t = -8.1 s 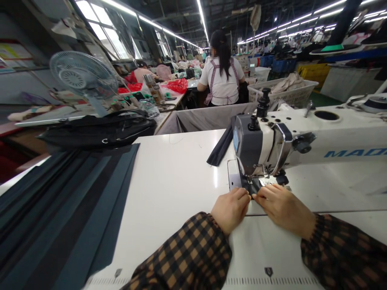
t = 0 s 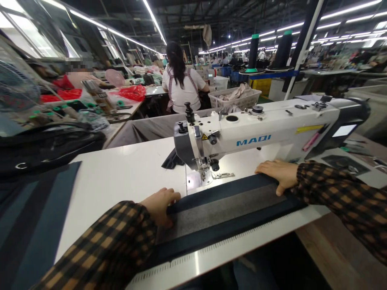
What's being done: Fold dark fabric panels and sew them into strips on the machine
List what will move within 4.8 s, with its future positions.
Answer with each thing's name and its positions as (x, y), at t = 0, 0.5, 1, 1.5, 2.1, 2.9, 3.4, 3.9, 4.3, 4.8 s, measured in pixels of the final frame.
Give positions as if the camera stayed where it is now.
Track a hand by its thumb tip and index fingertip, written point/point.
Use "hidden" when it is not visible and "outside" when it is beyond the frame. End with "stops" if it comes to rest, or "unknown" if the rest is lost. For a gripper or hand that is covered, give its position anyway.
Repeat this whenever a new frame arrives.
dark fabric panel with grey stripe: (227, 210) (232, 222) (230, 223) (214, 261) (222, 240) (225, 241) (218, 250) (218, 261) (219, 256) (220, 249)
left hand: (169, 224)/(180, 205) (170, 228)/(181, 230) (173, 228)/(177, 216) (206, 232)/(213, 223) (217, 229)/(221, 222) (219, 230)/(221, 214) (204, 235)/(210, 216) (201, 236)/(206, 221) (198, 220)/(201, 221) (204, 221)/(204, 207)
right hand: (275, 184)/(268, 177) (284, 197)/(272, 199) (289, 220)/(272, 216) unknown

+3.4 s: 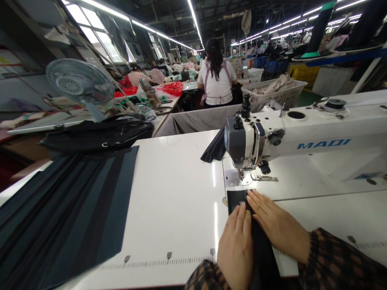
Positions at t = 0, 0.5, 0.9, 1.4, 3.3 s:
dark fabric panel with grey stripe: (262, 251) (264, 264) (263, 258) (265, 251) (261, 232)
left hand: (246, 231)/(252, 214) (246, 233)/(250, 218) (240, 215)/(242, 216) (246, 217)/(246, 203) (246, 197)/(245, 187)
right hand: (256, 218)/(246, 201) (257, 220)/(246, 202) (256, 220)/(247, 202) (256, 218)/(246, 200) (255, 202)/(243, 185)

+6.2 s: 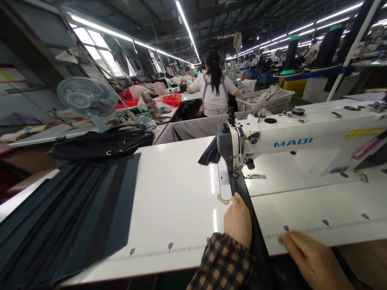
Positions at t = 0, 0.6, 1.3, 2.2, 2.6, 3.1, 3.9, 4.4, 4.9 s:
dark fabric panel with grey stripe: (255, 230) (252, 223) (242, 213) (240, 181) (239, 189) (238, 194) (238, 179) stops
left hand: (240, 208)/(238, 198) (238, 213)/(239, 198) (235, 198)/(240, 188) (240, 205)/(243, 188) (235, 194)/(238, 191) (233, 197)/(240, 186) (235, 195)/(239, 183) (235, 195)/(238, 181) (236, 201)/(239, 189)

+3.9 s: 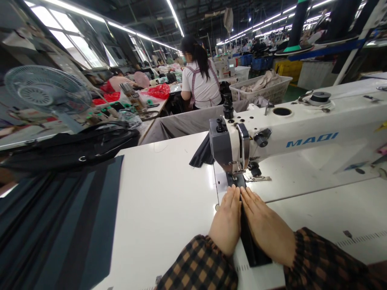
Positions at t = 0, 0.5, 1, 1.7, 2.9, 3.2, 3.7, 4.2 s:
left hand: (238, 206)/(241, 190) (237, 206)/(240, 189) (240, 214)/(242, 198) (242, 221)/(246, 220) (235, 199)/(237, 194) (234, 197)/(238, 192) (233, 198)/(238, 195) (227, 190)/(234, 183)
right hand: (250, 215)/(238, 196) (250, 219)/(237, 197) (245, 221)/(240, 202) (258, 217)/(252, 218) (246, 196)/(242, 198) (251, 194)/(242, 193) (249, 196)/(241, 194) (249, 192)/(239, 189)

